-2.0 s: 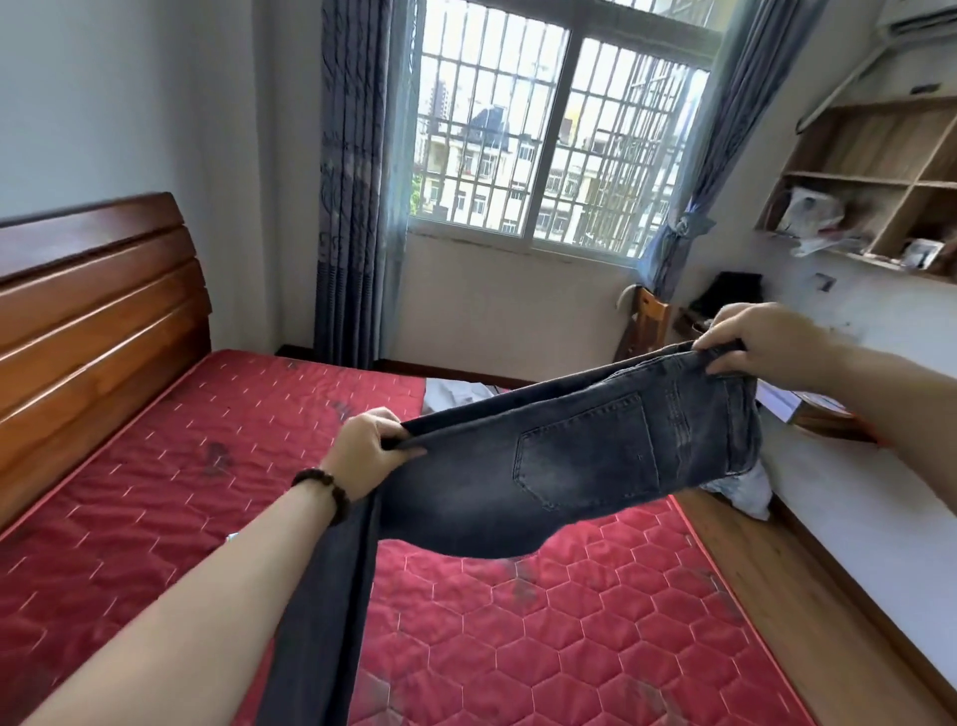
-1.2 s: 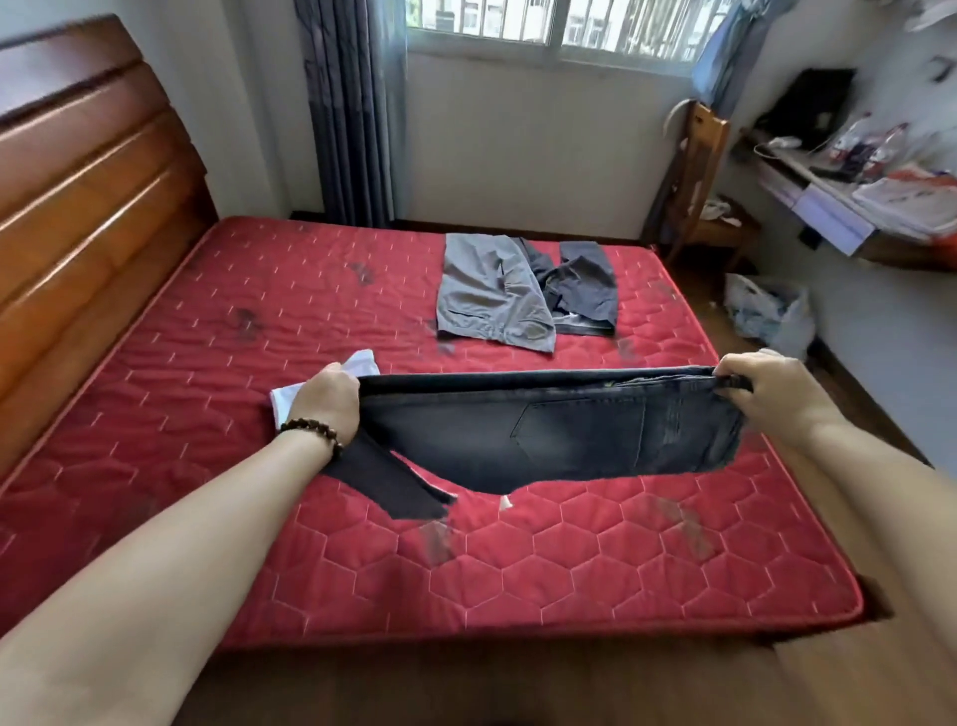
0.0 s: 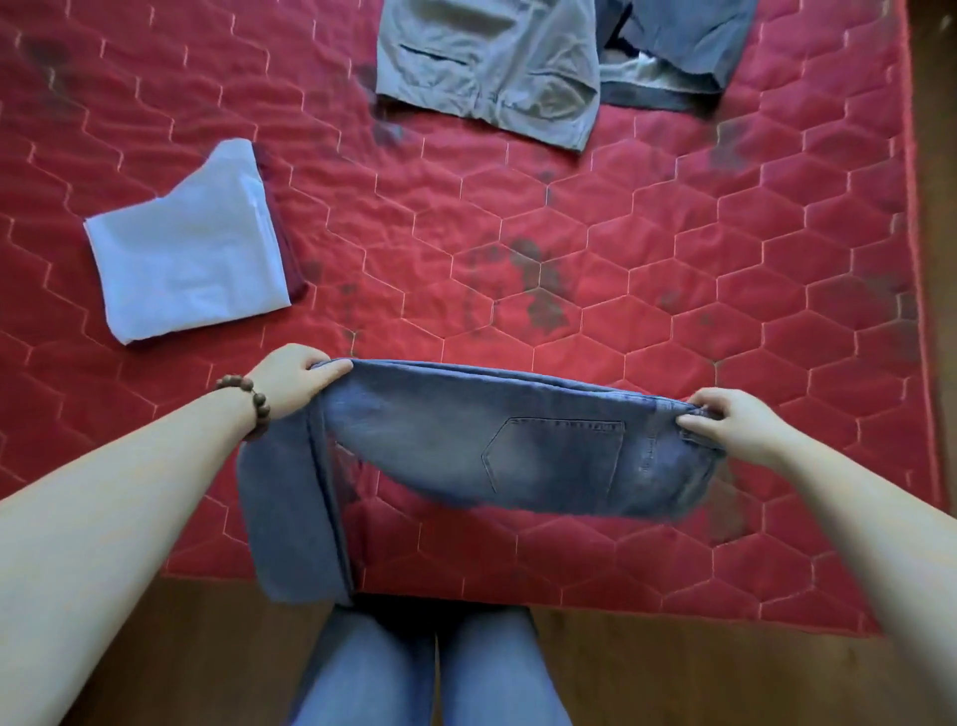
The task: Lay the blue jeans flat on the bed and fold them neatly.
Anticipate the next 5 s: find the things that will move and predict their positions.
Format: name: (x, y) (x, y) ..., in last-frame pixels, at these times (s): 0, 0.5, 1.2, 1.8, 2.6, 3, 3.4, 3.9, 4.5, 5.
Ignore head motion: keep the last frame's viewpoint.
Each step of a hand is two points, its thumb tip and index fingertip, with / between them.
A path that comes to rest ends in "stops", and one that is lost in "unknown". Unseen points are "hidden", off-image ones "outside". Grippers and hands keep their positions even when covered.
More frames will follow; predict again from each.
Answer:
blue jeans: (456, 437) (466, 379) (474, 336) (474, 336) (333, 321) (337, 291) (293, 285) (362, 297) (531, 341) (527, 344)
left hand: (347, 362)/(312, 386) (391, 302)/(383, 314) (474, 333)/(461, 293) (365, 437)/(363, 384) (103, 344)/(127, 349) (108, 230)/(98, 222) (106, 226)/(109, 227) (215, 265)/(216, 206) (467, 370)/(464, 319) (424, 356)/(455, 314)
right hand: (679, 425)/(684, 425) (637, 320)/(648, 327) (500, 331)/(507, 300) (408, 345)/(364, 317) (301, 264)/(310, 268) (271, 271)/(267, 242) (194, 309)/(222, 254) (270, 213)/(269, 231) (651, 343)/(655, 345) (663, 340)/(668, 340)

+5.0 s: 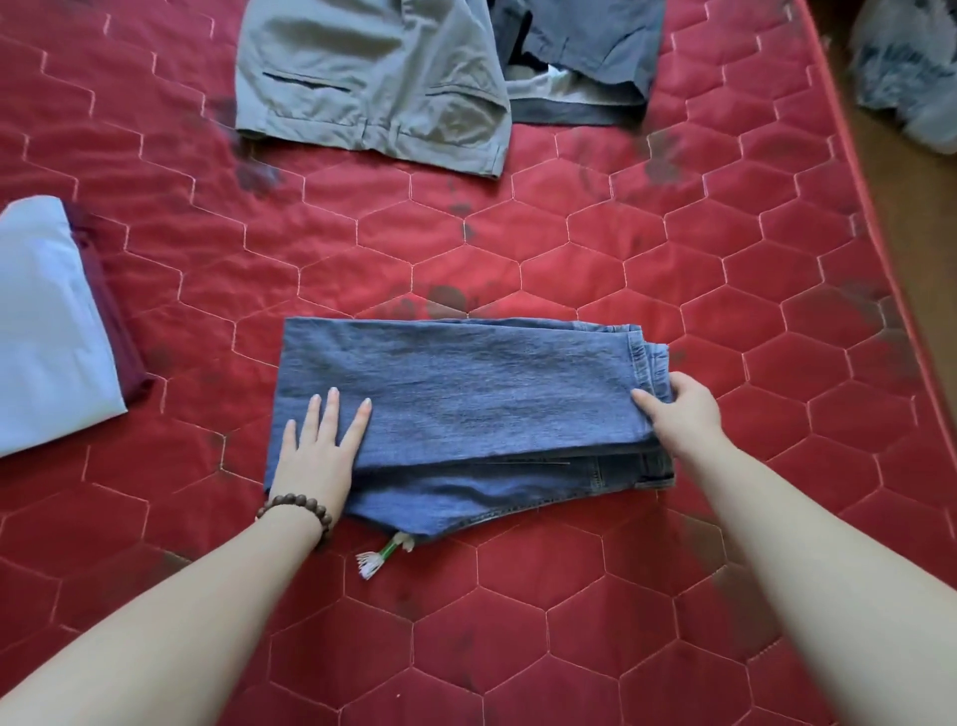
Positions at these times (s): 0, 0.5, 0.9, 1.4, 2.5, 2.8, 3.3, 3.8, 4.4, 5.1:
blue jeans: (464, 416) (471, 423) (449, 437) (439, 436) (408, 432) (408, 432) (423, 433) (452, 425) (570, 401) (482, 414)
left hand: (326, 454)/(361, 393) (319, 475)/(370, 418) (305, 523)/(325, 454) (332, 371)/(322, 354) (352, 428)/(329, 386) (342, 424)/(307, 381) (301, 451)/(284, 417) (373, 424)/(370, 354) (505, 368)/(470, 334) (349, 384)/(376, 364)
right hand: (634, 392)/(639, 391) (643, 412)/(655, 410) (604, 398)/(621, 398) (605, 387)/(620, 394) (440, 420)/(438, 378) (527, 391)/(547, 350) (363, 449)/(364, 404) (371, 355)/(361, 374) (496, 373)/(444, 372) (384, 382)/(380, 378)

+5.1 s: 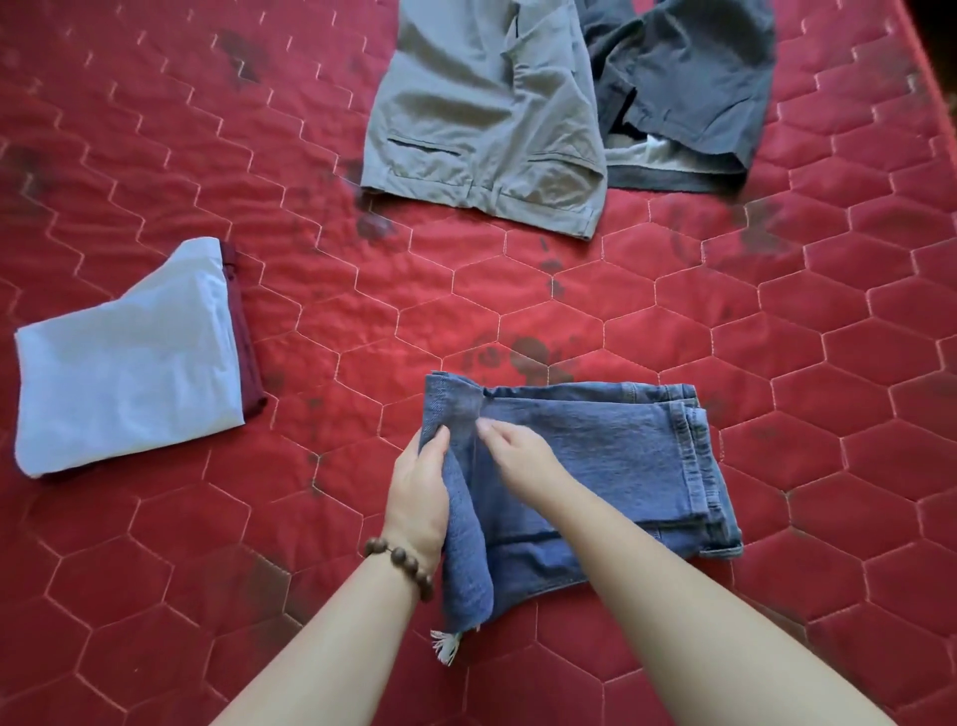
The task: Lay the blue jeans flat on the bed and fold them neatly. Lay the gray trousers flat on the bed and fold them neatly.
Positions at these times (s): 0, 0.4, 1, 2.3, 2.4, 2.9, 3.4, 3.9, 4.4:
blue jeans: (568, 479) (635, 500) (645, 491) (496, 521) (430, 530) (199, 537) stops
left hand: (444, 430)/(470, 416) (601, 446)/(608, 416) (611, 465)/(599, 411) (455, 487)/(445, 445) (392, 496)/(381, 454) (168, 514)/(131, 469) (202, 503)/(179, 459) (371, 334)/(353, 296) (427, 292)/(391, 260)
right hand: (470, 429)/(464, 423) (657, 403)/(634, 396) (699, 419)/(717, 395) (535, 494)/(571, 441) (469, 495)/(501, 443) (253, 502)/(272, 447) (251, 500)/(268, 449) (428, 348)/(437, 305) (452, 238)/(461, 193)

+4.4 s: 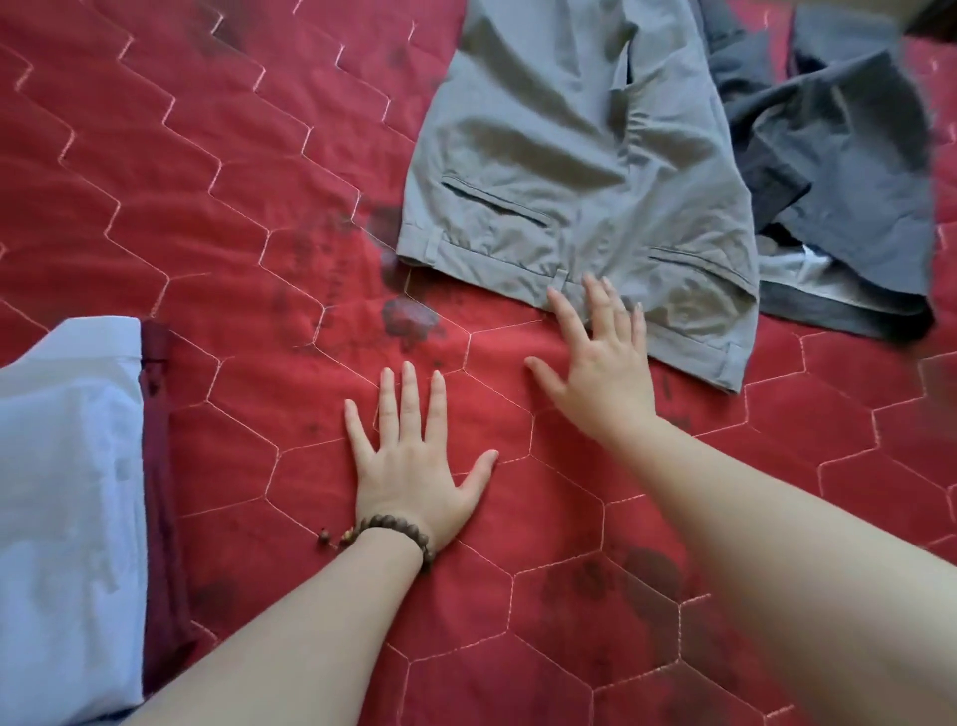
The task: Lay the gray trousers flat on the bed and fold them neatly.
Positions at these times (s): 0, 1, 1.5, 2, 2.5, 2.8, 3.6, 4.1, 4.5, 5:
light gray trousers: (583, 172) (575, 297) (688, 448) hidden hidden hidden hidden hidden hidden hidden
left hand: (491, 445)/(433, 376) (442, 532)/(406, 457) outside unknown
right hand: (533, 357)/(556, 291) (531, 475)/(557, 489) unknown

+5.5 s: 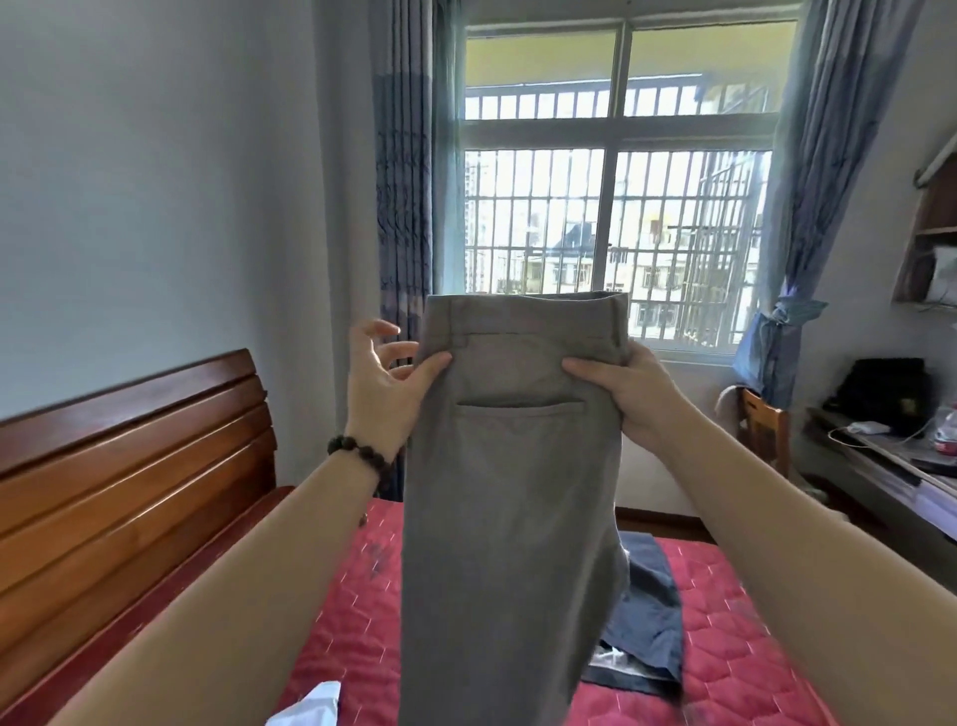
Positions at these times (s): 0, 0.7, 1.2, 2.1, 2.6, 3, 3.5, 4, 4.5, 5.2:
light gray trousers: (508, 524) (586, 621) outside outside outside (637, 641) (615, 604) (598, 700) outside outside
left hand: (448, 354)/(402, 331) (530, 449)/(516, 478) (598, 574)/(550, 621) outside (508, 717)/(498, 706) (484, 600)/(501, 580) (473, 560)/(477, 560) (470, 699)/(491, 685) outside outside
right hand: (563, 367)/(565, 345) (630, 374)/(666, 233) (608, 601)/(633, 536) (681, 465)/(701, 446) outside (950, 580)/(900, 566) (811, 594)/(796, 587) outside outside outside

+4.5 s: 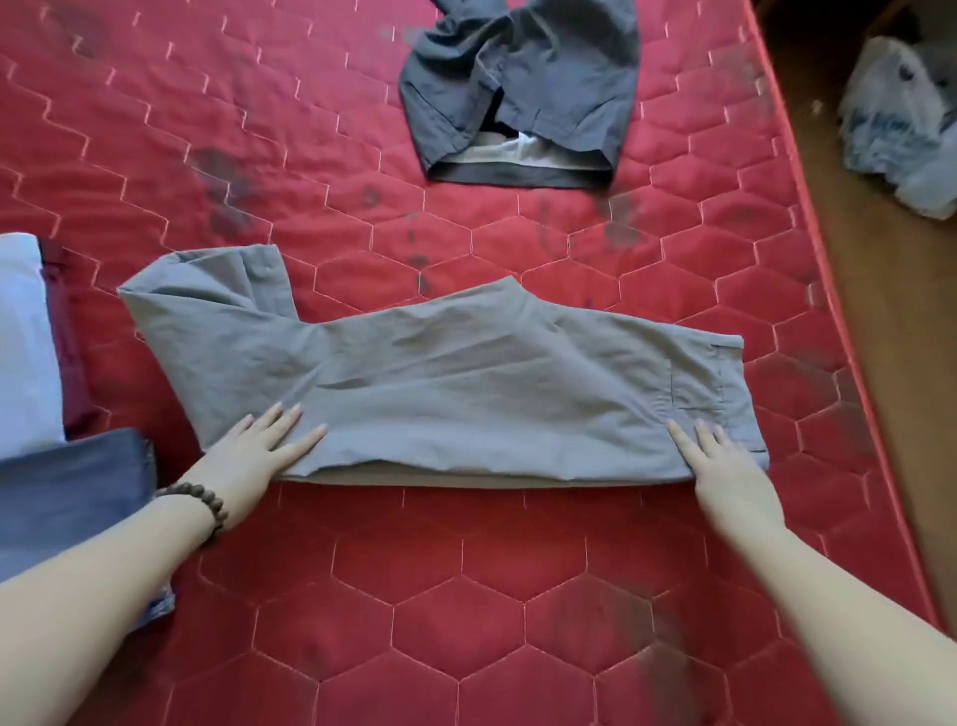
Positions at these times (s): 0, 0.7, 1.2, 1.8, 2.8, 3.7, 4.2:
light gray trousers: (449, 392) (459, 414) (459, 414) (459, 414) (459, 414) (472, 368) (383, 385)
left hand: (240, 465)/(315, 410) (323, 526)/(384, 474) (512, 418)/(516, 375) (507, 419)/(494, 374) (294, 508)/(298, 458) (113, 307)/(144, 267) outside
right hand: (709, 463)/(676, 415) (589, 472)/(605, 427) (520, 382)/(515, 344) (547, 426)/(558, 388) (341, 521)/(325, 459) (400, 382)/(373, 336) (362, 442)/(336, 395)

